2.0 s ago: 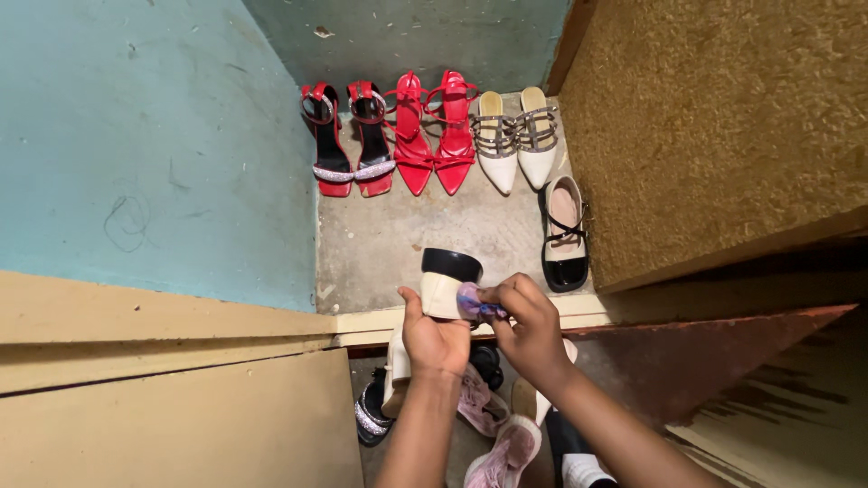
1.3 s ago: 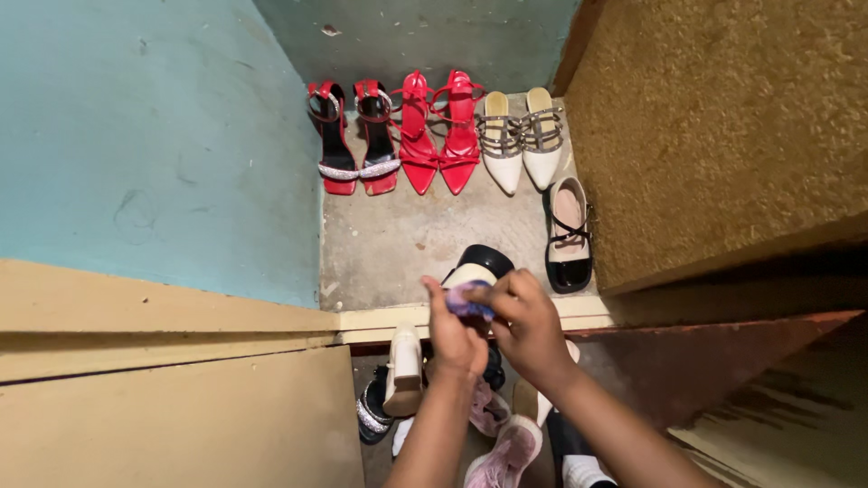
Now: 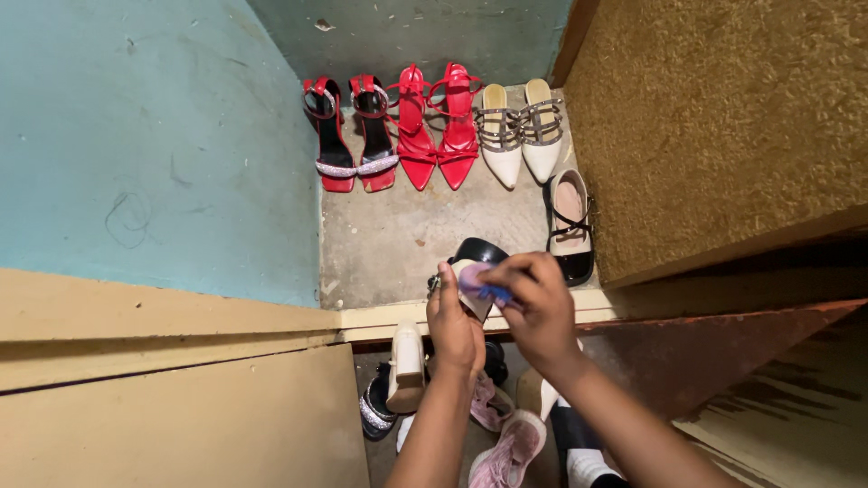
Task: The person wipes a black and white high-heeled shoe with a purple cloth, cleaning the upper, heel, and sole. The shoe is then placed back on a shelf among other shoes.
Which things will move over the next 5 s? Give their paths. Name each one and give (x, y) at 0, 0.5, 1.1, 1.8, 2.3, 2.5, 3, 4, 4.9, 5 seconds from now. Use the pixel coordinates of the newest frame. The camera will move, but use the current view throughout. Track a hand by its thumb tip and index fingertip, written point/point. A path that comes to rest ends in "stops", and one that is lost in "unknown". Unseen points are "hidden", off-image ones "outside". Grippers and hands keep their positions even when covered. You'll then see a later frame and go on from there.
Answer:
black and white high-heeled shoe: (471, 271) (480, 266) (477, 276) (483, 278) (475, 285) (478, 286) (483, 324) (478, 313) (491, 291) (498, 274)
purple cloth: (481, 283) (470, 297) (487, 281) (496, 277) (553, 251) (544, 256) (482, 301) (477, 310) (603, 259) (581, 316)
left hand: (438, 271)/(469, 269) (446, 268)/(474, 271) (448, 277)/(473, 274) (454, 276)/(478, 268) (486, 288)/(469, 269) (454, 266)/(461, 277) (450, 272)/(475, 294) (442, 272)/(459, 291) (445, 273)/(453, 277) (472, 281)/(471, 281)
right hand: (496, 298)/(487, 273) (492, 306)/(477, 287) (503, 290)/(493, 271) (514, 288)/(500, 264) (552, 256)/(553, 237) (544, 264)/(542, 241) (512, 311)/(488, 290) (512, 324)/(481, 306) (593, 271)/(595, 245) (581, 324)/(579, 309)

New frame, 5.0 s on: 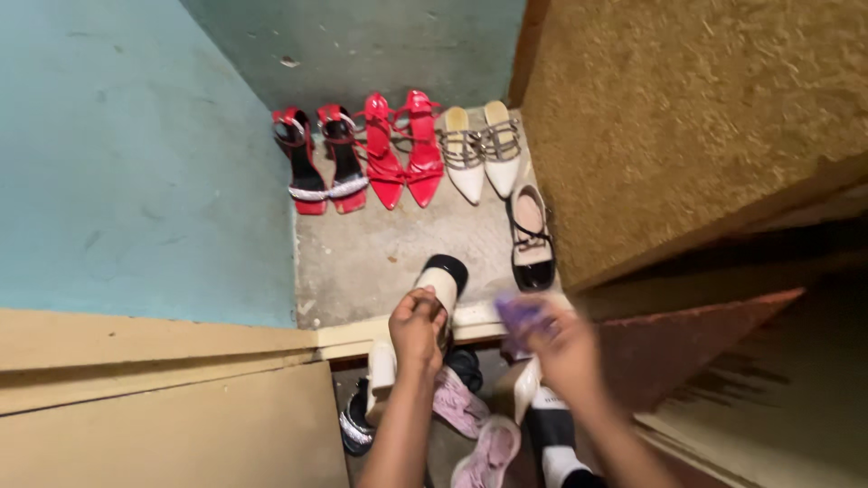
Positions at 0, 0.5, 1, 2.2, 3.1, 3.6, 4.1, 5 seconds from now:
black and white high-heeled shoe: (439, 286) (488, 308) (482, 261) (487, 230) (480, 250) stops
purple cloth: (521, 319) (498, 451) (499, 455) hidden (527, 336) (514, 325) (498, 330) (561, 282)
cream block-heeled shoe: (381, 375) (381, 375) (381, 375) (381, 375) (381, 375) (391, 350) (358, 384) (515, 293)
left hand: (429, 293)/(429, 293) (449, 245)/(449, 242) (464, 300)/(457, 279) (485, 290)/(493, 265) (392, 313)/(387, 298) (411, 361)/(376, 357) (366, 420)/(361, 379) (474, 332)/(481, 302)
right hand: (521, 326)/(519, 312) (515, 457)/(502, 441) (518, 465)/(501, 452) (498, 469)/(486, 466) (528, 349)/(527, 323) (517, 328)/(524, 308) (497, 335)/(497, 314) (533, 281)/(534, 261)

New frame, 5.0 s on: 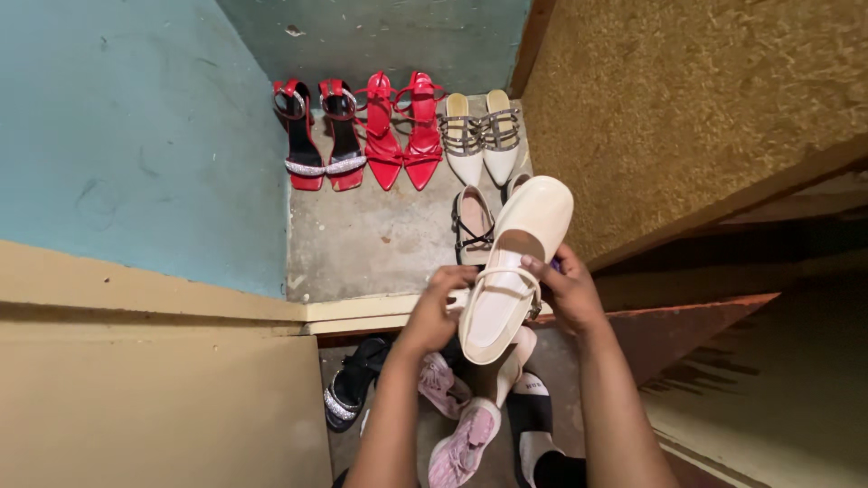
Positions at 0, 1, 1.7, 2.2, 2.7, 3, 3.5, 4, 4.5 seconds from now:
purple cloth: (556, 266) (483, 288) (531, 255) (569, 229) (430, 265) (458, 251) (466, 281) (509, 242) (471, 251)
cream block-heeled shoe: (513, 268) (409, 270) (471, 266) (291, 239) (274, 230) (301, 235) (355, 230) (412, 281) (383, 293)
left hand: (468, 309)/(477, 279) (401, 257)/(459, 241) (405, 278)/(469, 236) (305, 280)/(372, 231) (326, 272)/(395, 231) (338, 268)/(409, 253) (344, 268)/(415, 235) (476, 307)/(474, 263) (443, 301)/(461, 267)
right hand: (530, 262)/(531, 244) (455, 288)/(457, 270) (550, 268)/(499, 254) (576, 226)/(593, 191) (446, 281)/(441, 261) (474, 263)/(468, 237) (463, 283)/(472, 274) (506, 248)/(515, 231) (491, 266)/(474, 250)

